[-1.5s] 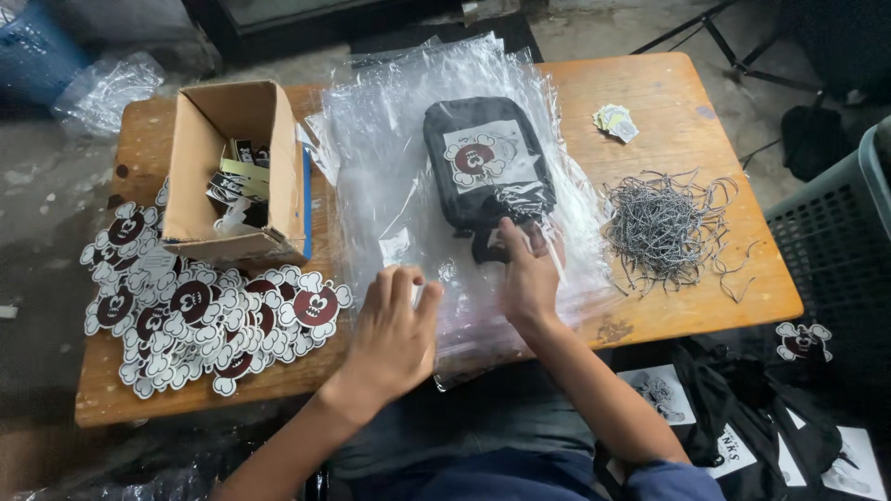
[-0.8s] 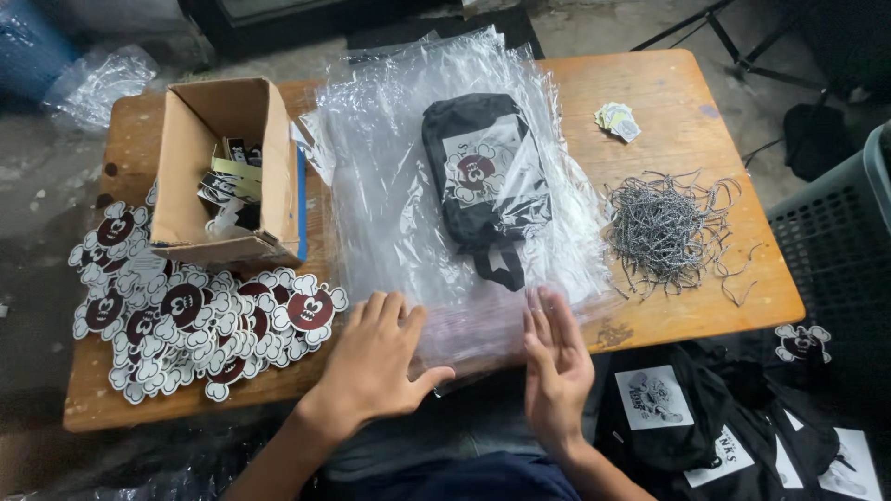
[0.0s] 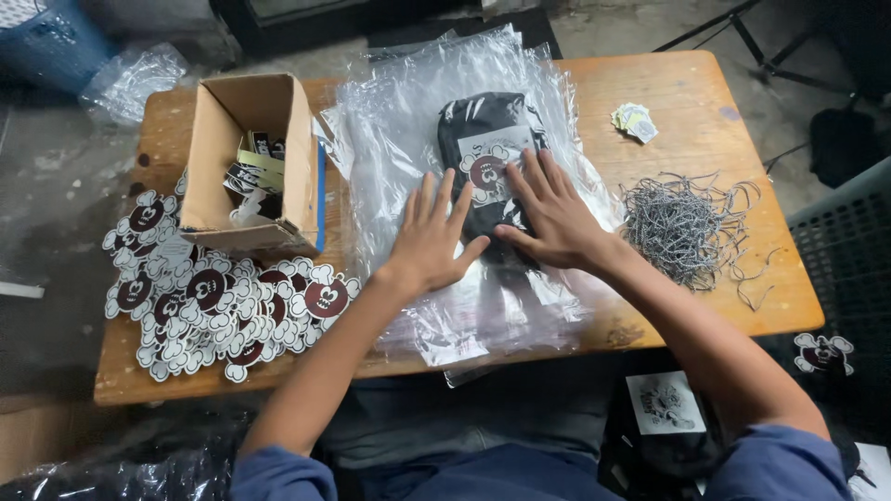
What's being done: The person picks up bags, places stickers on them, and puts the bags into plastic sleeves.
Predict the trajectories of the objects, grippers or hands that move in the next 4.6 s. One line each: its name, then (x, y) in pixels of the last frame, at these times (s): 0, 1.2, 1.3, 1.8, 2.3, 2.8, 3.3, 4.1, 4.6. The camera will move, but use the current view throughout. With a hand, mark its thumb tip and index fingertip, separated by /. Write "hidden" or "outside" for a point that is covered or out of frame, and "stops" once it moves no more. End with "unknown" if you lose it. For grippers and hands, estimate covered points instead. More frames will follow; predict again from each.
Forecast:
small yellow-backed sticker: hidden hidden hidden hidden (642, 122) (615, 122) (564, 249) (522, 165) (520, 169)
left hand: (488, 240)/(468, 186) (365, 217)/(363, 200) (399, 208)/(399, 194) (548, 181)/(546, 174) (608, 158)/(604, 158) (546, 195)/(552, 177) (485, 305)/(484, 272) (513, 256)/(505, 250) (508, 261)/(501, 257)
right hand: (490, 230)/(509, 165) (353, 161)/(346, 153) (390, 155)/(387, 148) (642, 122)/(646, 119) (646, 144)/(649, 134) (632, 130)/(634, 133) (562, 255)/(557, 248) (499, 224)/(519, 175) (492, 237)/(505, 181)

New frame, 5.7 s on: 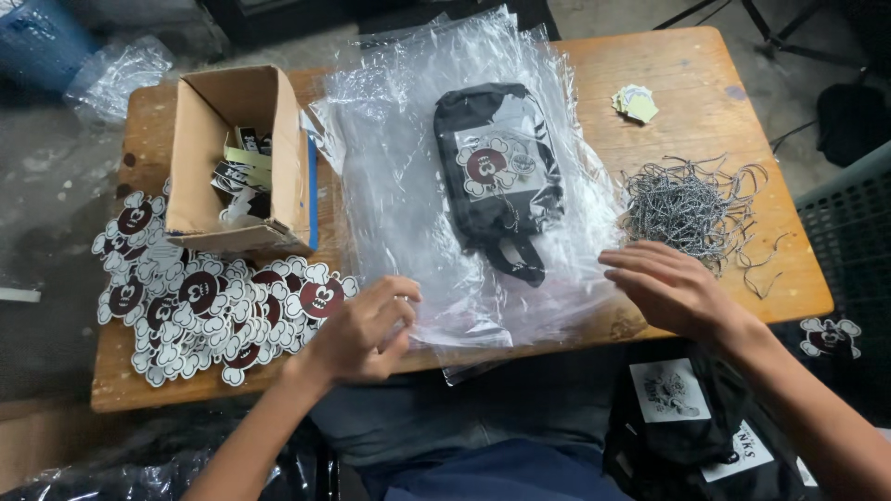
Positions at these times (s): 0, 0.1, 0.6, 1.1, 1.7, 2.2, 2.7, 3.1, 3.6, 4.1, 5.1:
black pouch with white patch and skull tag: (497, 164) (502, 169) (499, 169) (499, 169) (506, 174) (508, 172) (508, 172) (508, 172) (502, 165) (553, 159) outside
clear plastic sleeve: (480, 192) (483, 194) (473, 196) (468, 167) (468, 167) (466, 166) (470, 164) (469, 165) (463, 158) (541, 156) outside
left hand: (410, 325)/(405, 327) (408, 326)/(400, 327) (403, 318)/(391, 320) (386, 249)/(381, 255) (390, 224)/(381, 225) (382, 189)/(368, 169) (461, 254)/(470, 207) (466, 262)/(486, 221) (469, 241)/(496, 205) (370, 250)/(327, 192) outside
right hand: (614, 284)/(604, 283) (612, 293)/(600, 287) (602, 309)/(596, 290) (612, 208)/(598, 200) (575, 185)/(577, 191) (576, 188)/(575, 191) (577, 185)/(576, 191) (576, 185)/(575, 190) (524, 240)/(519, 193) (644, 197)/(655, 209) (231, 466)/(247, 461)

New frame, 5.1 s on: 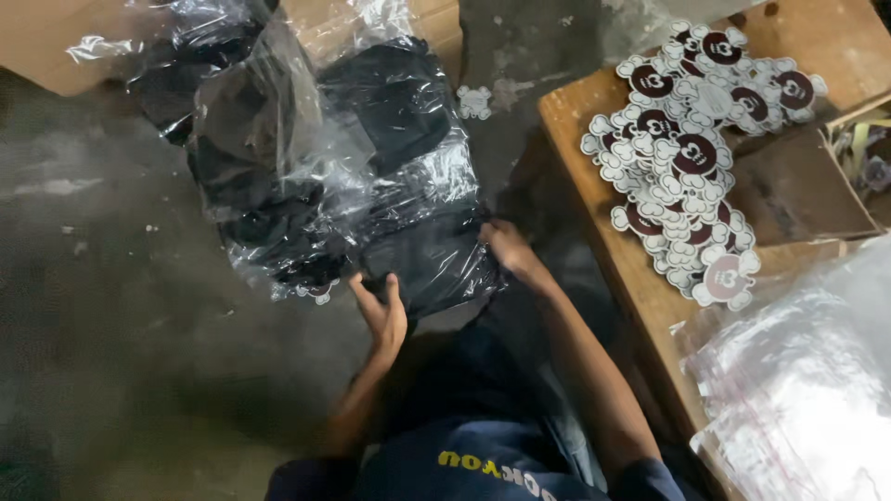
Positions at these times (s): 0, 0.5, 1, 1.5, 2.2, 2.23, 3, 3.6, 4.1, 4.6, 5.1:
black pouch with white patch and skull tag: (429, 264) (434, 246) (483, 247) hidden hidden hidden hidden hidden hidden hidden hidden
clear plastic sleeve: (429, 257) (434, 239) (485, 242) hidden hidden hidden hidden hidden hidden hidden hidden
left hand: (392, 272)/(367, 270) (400, 253)/(384, 256) (436, 286)/(411, 301) outside outside outside outside outside outside outside outside
right hand: (480, 227)/(475, 233) (478, 219)/(489, 208) (537, 297)/(535, 282) outside outside outside outside outside outside outside outside

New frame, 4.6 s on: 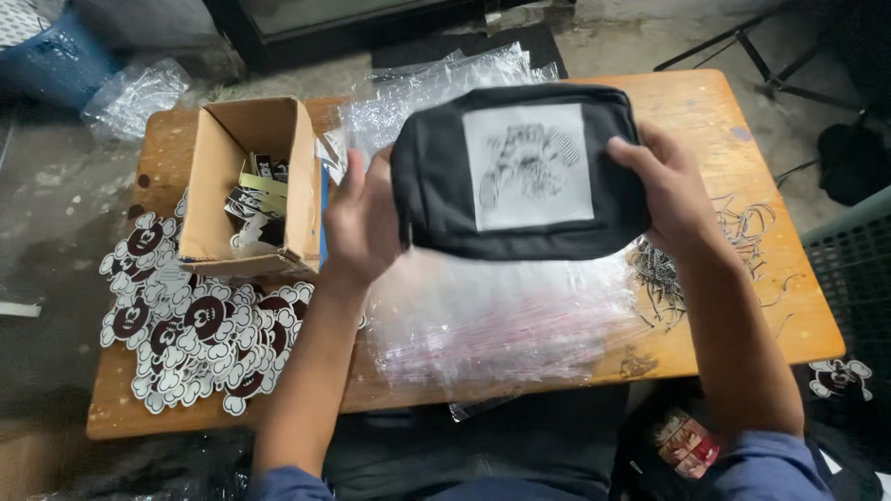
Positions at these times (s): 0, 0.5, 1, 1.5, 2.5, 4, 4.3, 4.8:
black pouch with white cartoon patch: (522, 171) (495, 206) (493, 211) (486, 225) stops
thin grey tag string: hidden hidden hidden hidden (734, 186) (475, 242) (522, 185) (506, 221)
skull-and-crossbones tag: hidden hidden hidden hidden hidden (447, 254) (492, 203) (485, 231)
left hand: (368, 156)/(416, 137) (422, 177)/(417, 145) (423, 182)/(410, 168) (510, 237)/(518, 217) (545, 315)/(557, 305) (466, 258)/(471, 261) (493, 216)/(495, 210) (493, 236)/(500, 223)
right hand: (595, 155)/(601, 147) (574, 230)/(577, 239) (574, 231)/(565, 245) (659, 213)/(660, 213) (804, 108)/(808, 112) (474, 230)/(474, 220) (546, 178)/(534, 155) (519, 222)/(518, 219)

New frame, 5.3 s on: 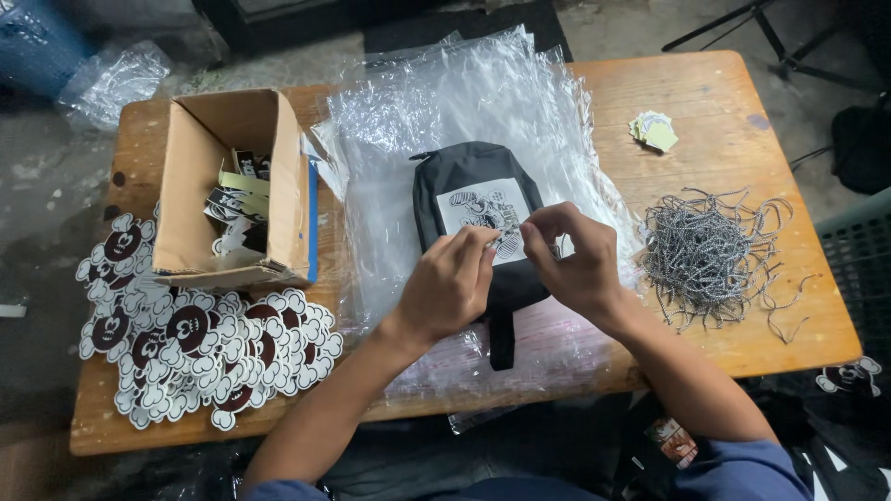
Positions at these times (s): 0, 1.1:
left hand: (493, 250)/(503, 237) (473, 241)/(494, 241)

